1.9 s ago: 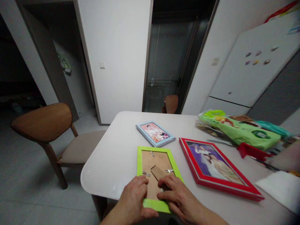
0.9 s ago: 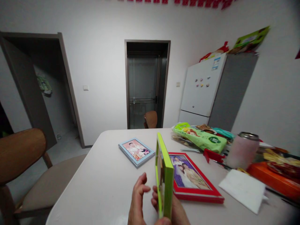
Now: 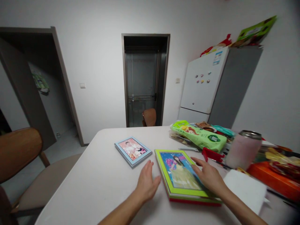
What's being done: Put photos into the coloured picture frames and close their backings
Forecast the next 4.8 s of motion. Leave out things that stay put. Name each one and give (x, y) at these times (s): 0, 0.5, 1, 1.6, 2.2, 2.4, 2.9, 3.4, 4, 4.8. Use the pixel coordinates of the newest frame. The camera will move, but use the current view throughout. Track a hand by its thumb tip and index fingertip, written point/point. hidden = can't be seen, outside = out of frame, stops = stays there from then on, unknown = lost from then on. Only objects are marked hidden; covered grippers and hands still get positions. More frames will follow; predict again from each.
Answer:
light blue picture frame: (133, 151) (127, 176) (123, 197) (126, 189) (127, 189) (126, 190) (125, 191) (127, 190) (127, 191) (127, 189)
pink portrait photo: (133, 149) (127, 175) (123, 194) hidden hidden hidden hidden hidden hidden hidden
left hand: (158, 178)/(153, 163) (129, 203)/(129, 191) outside/(134, 216) outside/(107, 201) outside/(110, 204) outside/(111, 204) outside/(117, 216) outside/(116, 216) outside/(116, 214) (118, 221)/(119, 210)
right hand: (192, 164)/(190, 157) (148, 189)/(146, 175) (146, 191)/(146, 177) (131, 202)/(126, 190) (130, 204)/(124, 193) (129, 206)/(124, 195) (122, 203)/(120, 207) (112, 186)/(112, 186) (131, 181)/(128, 178) (125, 177)/(127, 173)

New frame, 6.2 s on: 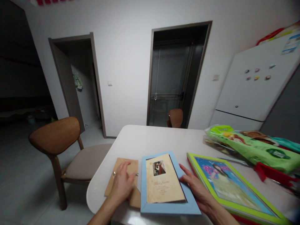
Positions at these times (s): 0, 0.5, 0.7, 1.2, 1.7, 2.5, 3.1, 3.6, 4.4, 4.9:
brown backing board of the blue frame: (124, 179) (122, 178) (122, 178) (122, 178) (122, 178) (122, 178) (124, 178) (124, 168) (162, 179) (163, 180)
pink portrait photo: (164, 179) (155, 163) (141, 172) (142, 179) (145, 163) (163, 182) (164, 184) (164, 184) hidden hidden
left hand: (132, 174)/(131, 163) (160, 180)/(160, 160) (130, 171)/(130, 157) (130, 187)/(132, 173) (140, 174)/(143, 159) (155, 205)/(158, 192) (118, 201)/(119, 180) (113, 190)/(119, 171) (161, 202)/(158, 186) (166, 215)/(159, 194)
right hand: (178, 178)/(177, 164) (174, 177)/(178, 164) (181, 183)/(181, 171) (173, 183)/(172, 172) (155, 167)/(156, 159) (172, 176)/(168, 169) (139, 193)/(139, 179) (137, 186)/(131, 170) (175, 200)/(169, 189) (175, 179)/(170, 178)

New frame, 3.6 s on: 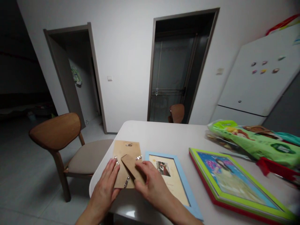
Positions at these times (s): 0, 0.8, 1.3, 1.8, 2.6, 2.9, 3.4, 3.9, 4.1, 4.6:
light blue picture frame: (170, 182) (170, 182) (168, 177) (167, 177) (165, 177) (165, 179) (165, 179) (168, 178) (168, 179) (209, 166)
brown backing board of the blue frame: (128, 164) (166, 175) (167, 175) (166, 175) (163, 175) (163, 177) (165, 177) (168, 176) (170, 178) (222, 163)
left hand: (116, 185)/(121, 166) (164, 197)/(161, 181) (169, 210)/(162, 189) (168, 210)/(162, 190) (168, 211)/(162, 193) (167, 212)/(161, 190) (167, 211)/(162, 193) (167, 212)/(162, 195) (166, 211)/(163, 194) (210, 194)/(193, 179)
right hand: (140, 182)/(134, 166) (178, 195)/(172, 184) (177, 174)/(172, 173) (168, 165)/(164, 162) (160, 155)/(160, 158) (154, 167)/(153, 169) (155, 174)/(152, 177) (177, 201)/(164, 199) (182, 187)/(173, 178) (208, 176)/(195, 167)

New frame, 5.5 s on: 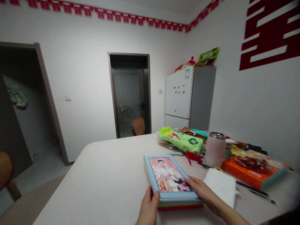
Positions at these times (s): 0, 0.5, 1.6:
lime green picture frame: (178, 203) hidden (105, 188)
light blue picture frame: (169, 177) hidden (104, 170)
red picture frame: (179, 207) hidden (107, 192)
pink portrait photo: (168, 175) hidden (104, 169)

